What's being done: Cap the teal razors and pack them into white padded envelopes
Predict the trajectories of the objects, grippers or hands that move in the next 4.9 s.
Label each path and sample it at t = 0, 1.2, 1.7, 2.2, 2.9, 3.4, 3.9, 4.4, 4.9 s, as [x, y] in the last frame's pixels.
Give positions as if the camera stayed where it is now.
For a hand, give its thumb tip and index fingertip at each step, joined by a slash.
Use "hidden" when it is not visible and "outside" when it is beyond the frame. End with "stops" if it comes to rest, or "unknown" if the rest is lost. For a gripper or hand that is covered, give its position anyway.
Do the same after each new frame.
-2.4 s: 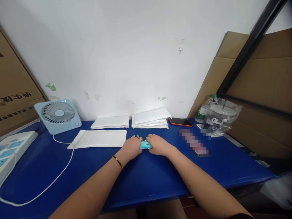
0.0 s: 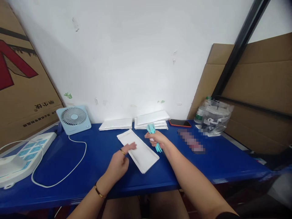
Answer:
bunch of teal razors: [154, 137] hidden [158, 128] [152, 129] [148, 134] [147, 142] hidden hidden hidden
white padded envelope: [138, 151] [136, 160] [132, 157] [125, 152] [124, 152] [122, 154] [123, 154] [123, 154] [124, 149]
left hand: [129, 158]/[135, 148] [141, 153]/[146, 143] [147, 149]/[141, 131] [144, 141]/[144, 134] [144, 142]/[145, 138] [146, 149]/[147, 139] [138, 165]/[136, 142] [136, 165]/[138, 140] [127, 169]/[131, 140]

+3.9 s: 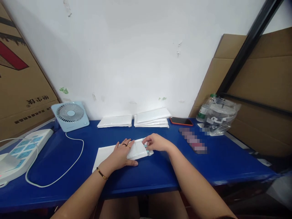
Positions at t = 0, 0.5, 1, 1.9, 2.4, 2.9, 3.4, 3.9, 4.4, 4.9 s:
white padded envelope: [122, 153] [122, 153] [123, 148] [127, 150] [126, 145] [119, 131] [113, 118] [116, 118] stops
white padded envelope: [154, 114] [154, 114] [154, 114] [154, 114] [154, 114] [154, 114] [154, 114] [148, 114] [131, 146] [126, 133]
left hand: [137, 165]/[135, 141] [135, 165]/[137, 140] [126, 170]/[130, 139] [123, 168]/[122, 172] [120, 158]/[118, 163] [96, 143]/[99, 146] [99, 145]/[103, 146] [107, 146]/[110, 144] [123, 139]/[124, 138] [117, 121]/[116, 117]
right hand: [149, 149]/[144, 144] [148, 149]/[144, 145] [144, 160]/[134, 147] [141, 171]/[139, 162] [129, 166]/[131, 161] [132, 131]/[133, 130] [124, 115]/[127, 113] [157, 116]/[154, 115] [141, 155]/[133, 151] [151, 160]/[146, 131]

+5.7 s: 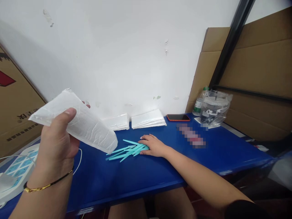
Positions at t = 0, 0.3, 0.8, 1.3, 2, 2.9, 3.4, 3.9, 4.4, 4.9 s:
white padded envelope: [78, 120] [96, 113] [105, 139] stops
pile of teal razors: [129, 150] [128, 154] [136, 155] [137, 154] [152, 144] [149, 134] [146, 135] [139, 133] stops
left hand: [75, 109]/[74, 102] [108, 116]/[96, 101] [121, 145]/[121, 147] [138, 144]/[138, 143] [149, 149]/[152, 141] [144, 141]/[143, 132] [145, 138]/[143, 138] [144, 136]/[143, 130] [146, 148]/[145, 152] [144, 144]/[143, 145]
right hand: [141, 155]/[138, 143] [141, 156]/[137, 145] [152, 141]/[149, 135] [146, 162]/[142, 145] [160, 148]/[154, 139] [159, 129]/[157, 129] [160, 144]/[161, 140] [155, 134]/[155, 136] [155, 148]/[155, 147] [155, 144]/[156, 143]

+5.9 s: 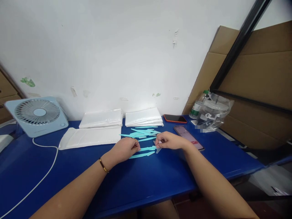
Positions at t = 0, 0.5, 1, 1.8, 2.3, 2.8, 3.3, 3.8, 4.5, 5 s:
left hand: [139, 148]/[137, 152] [139, 146]/[139, 143] [137, 147]/[135, 150] [136, 152]/[136, 150] [138, 141]/[139, 138] [138, 146]/[139, 140] [138, 140]/[138, 143] [134, 145]/[132, 149] [133, 140]/[131, 144] [131, 139]/[130, 141]
right hand: [158, 148]/[158, 148] [161, 140]/[160, 138] [159, 142]/[158, 143] [160, 137]/[158, 136] [154, 137]/[153, 138] [153, 137]/[153, 136] [151, 140]/[149, 141] [157, 142]/[157, 143] [150, 143]/[152, 142] [143, 140]/[144, 139]

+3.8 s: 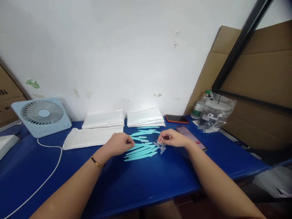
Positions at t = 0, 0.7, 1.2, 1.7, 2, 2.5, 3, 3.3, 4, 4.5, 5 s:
teal razor: hidden hidden hidden hidden hidden hidden hidden hidden [144, 131] [142, 139] [140, 140]
left hand: [136, 145]/[134, 149] [135, 140]/[134, 144] [133, 139]/[132, 141] [139, 143]/[138, 143] [138, 140]/[140, 137] [139, 137]/[139, 137] [139, 142]/[137, 142] [137, 138]/[138, 133] [137, 140]/[138, 136] [136, 139]/[137, 139] [134, 140]/[134, 142]
right hand: [160, 142]/[159, 143] [152, 143]/[154, 142] [145, 140]/[146, 139] [161, 133]/[161, 131] [159, 134]/[159, 134] [151, 137]/[150, 138] [156, 138]/[156, 138] [149, 136]/[150, 135] [154, 132]/[154, 131] [150, 135]/[150, 135] [155, 138]/[155, 137]

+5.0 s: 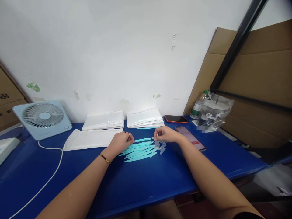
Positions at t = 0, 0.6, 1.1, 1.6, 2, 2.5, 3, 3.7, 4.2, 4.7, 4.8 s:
teal razor: [145, 128] [146, 129] [141, 132] [135, 131] [137, 132] [138, 134] [136, 142] [137, 139] stops
left hand: [133, 141]/[133, 143] [135, 140]/[136, 136] [137, 136]/[136, 131] [134, 132]/[133, 137] [134, 133]/[133, 137] [137, 134]/[137, 138] [134, 142]/[133, 142] [130, 139]/[130, 141] stops
right hand: [154, 138]/[155, 137] [155, 132]/[153, 130] [150, 135]/[146, 135] [157, 127]/[154, 126] [155, 127]/[155, 126] [147, 132]/[147, 131] [154, 132]/[153, 131] [152, 138]/[152, 138] [154, 137]/[151, 135] [154, 138]/[151, 137] [154, 139]/[152, 138]

